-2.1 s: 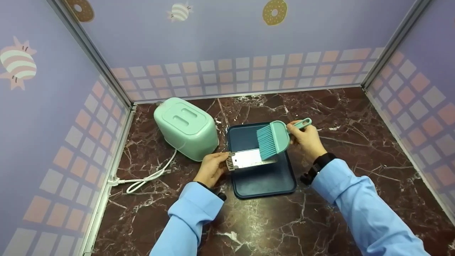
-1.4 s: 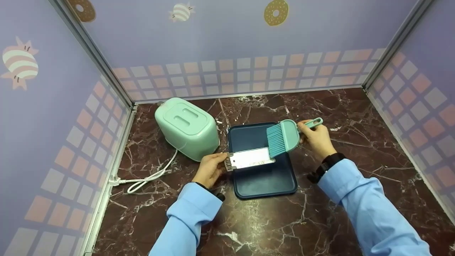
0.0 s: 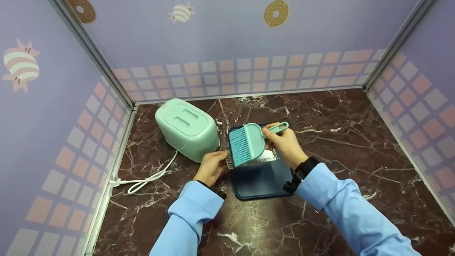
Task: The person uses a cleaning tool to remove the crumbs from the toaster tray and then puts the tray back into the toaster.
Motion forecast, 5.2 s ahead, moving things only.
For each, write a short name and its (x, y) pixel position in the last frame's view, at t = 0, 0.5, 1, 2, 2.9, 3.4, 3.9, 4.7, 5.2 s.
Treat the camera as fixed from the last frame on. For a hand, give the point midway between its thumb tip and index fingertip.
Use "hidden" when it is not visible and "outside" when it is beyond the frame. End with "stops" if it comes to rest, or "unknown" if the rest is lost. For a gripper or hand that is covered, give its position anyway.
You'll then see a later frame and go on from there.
teal hand brush: (252, 142) (249, 148) (256, 150) (277, 146) (286, 142) (287, 135) (281, 135) (281, 142) (284, 146)
right hand: (261, 126) (256, 132) (263, 134) (285, 130) (294, 127) (297, 122) (291, 127) (291, 133) (293, 136)

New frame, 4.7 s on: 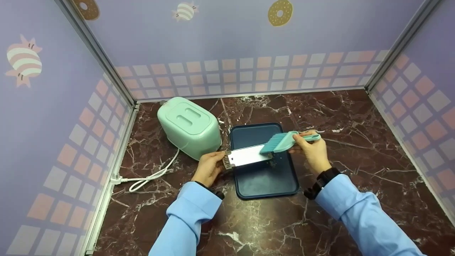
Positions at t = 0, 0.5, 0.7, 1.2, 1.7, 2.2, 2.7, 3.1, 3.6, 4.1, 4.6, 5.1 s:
teal hand brush: (284, 142) (287, 146) (288, 147) (291, 150) (292, 143) (284, 134) (262, 135) (252, 139) (256, 140) (267, 139) (278, 138) (286, 137)
right hand: (294, 133) (296, 136) (297, 138) (299, 139) (300, 132) (293, 123) (270, 123) (259, 126) (262, 128) (273, 127) (285, 125) (295, 125)

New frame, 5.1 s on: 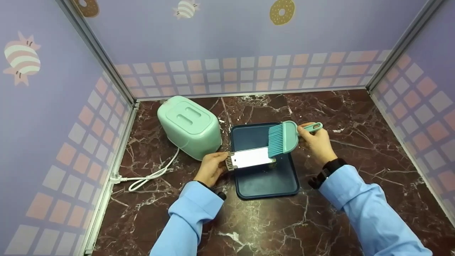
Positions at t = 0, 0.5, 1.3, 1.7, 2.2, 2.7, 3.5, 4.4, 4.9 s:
teal hand brush: (287, 137) (293, 135) (273, 132) (260, 139) (258, 147) (264, 148) (284, 144) (294, 142) (293, 136)
right hand: (296, 125) (301, 122) (284, 119) (270, 126) (265, 132) (272, 134) (292, 129) (303, 127) (304, 125)

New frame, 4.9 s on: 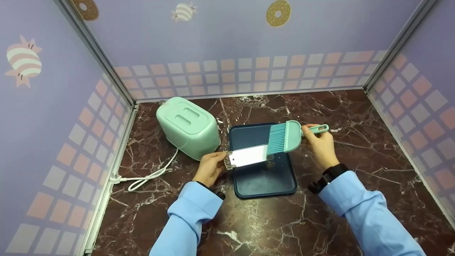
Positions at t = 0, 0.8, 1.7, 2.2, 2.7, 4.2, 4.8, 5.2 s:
teal hand brush: (289, 136) (285, 140) (288, 148) (290, 150) (293, 144) (251, 135) (258, 137) (271, 136)
right hand: (300, 124) (296, 130) (298, 137) (300, 138) (303, 132) (258, 124) (264, 127) (278, 125)

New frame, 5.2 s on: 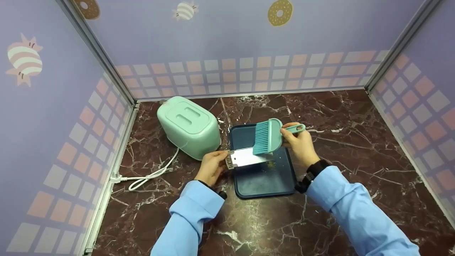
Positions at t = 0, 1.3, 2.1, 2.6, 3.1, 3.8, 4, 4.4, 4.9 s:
teal hand brush: (272, 136) (291, 135) (261, 135) (251, 141) (255, 145) (277, 141) (282, 141) (288, 139) (285, 133)
right hand: (279, 125) (299, 123) (270, 124) (258, 131) (262, 133) (285, 129) (290, 129) (296, 126) (294, 122)

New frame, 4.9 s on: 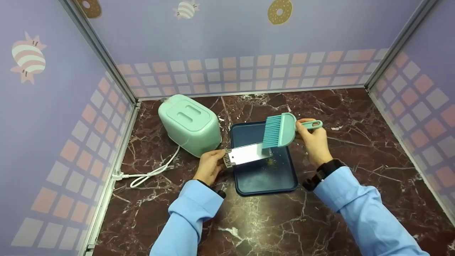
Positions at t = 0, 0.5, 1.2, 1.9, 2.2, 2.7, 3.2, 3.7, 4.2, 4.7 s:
teal hand brush: (284, 130) (260, 137) (254, 147) (272, 145) (277, 144) (283, 142) (285, 141) (283, 134) (276, 136) (278, 140)
right hand: (294, 119) (269, 124) (261, 134) (280, 132) (284, 130) (290, 129) (292, 128) (293, 123) (284, 128) (286, 131)

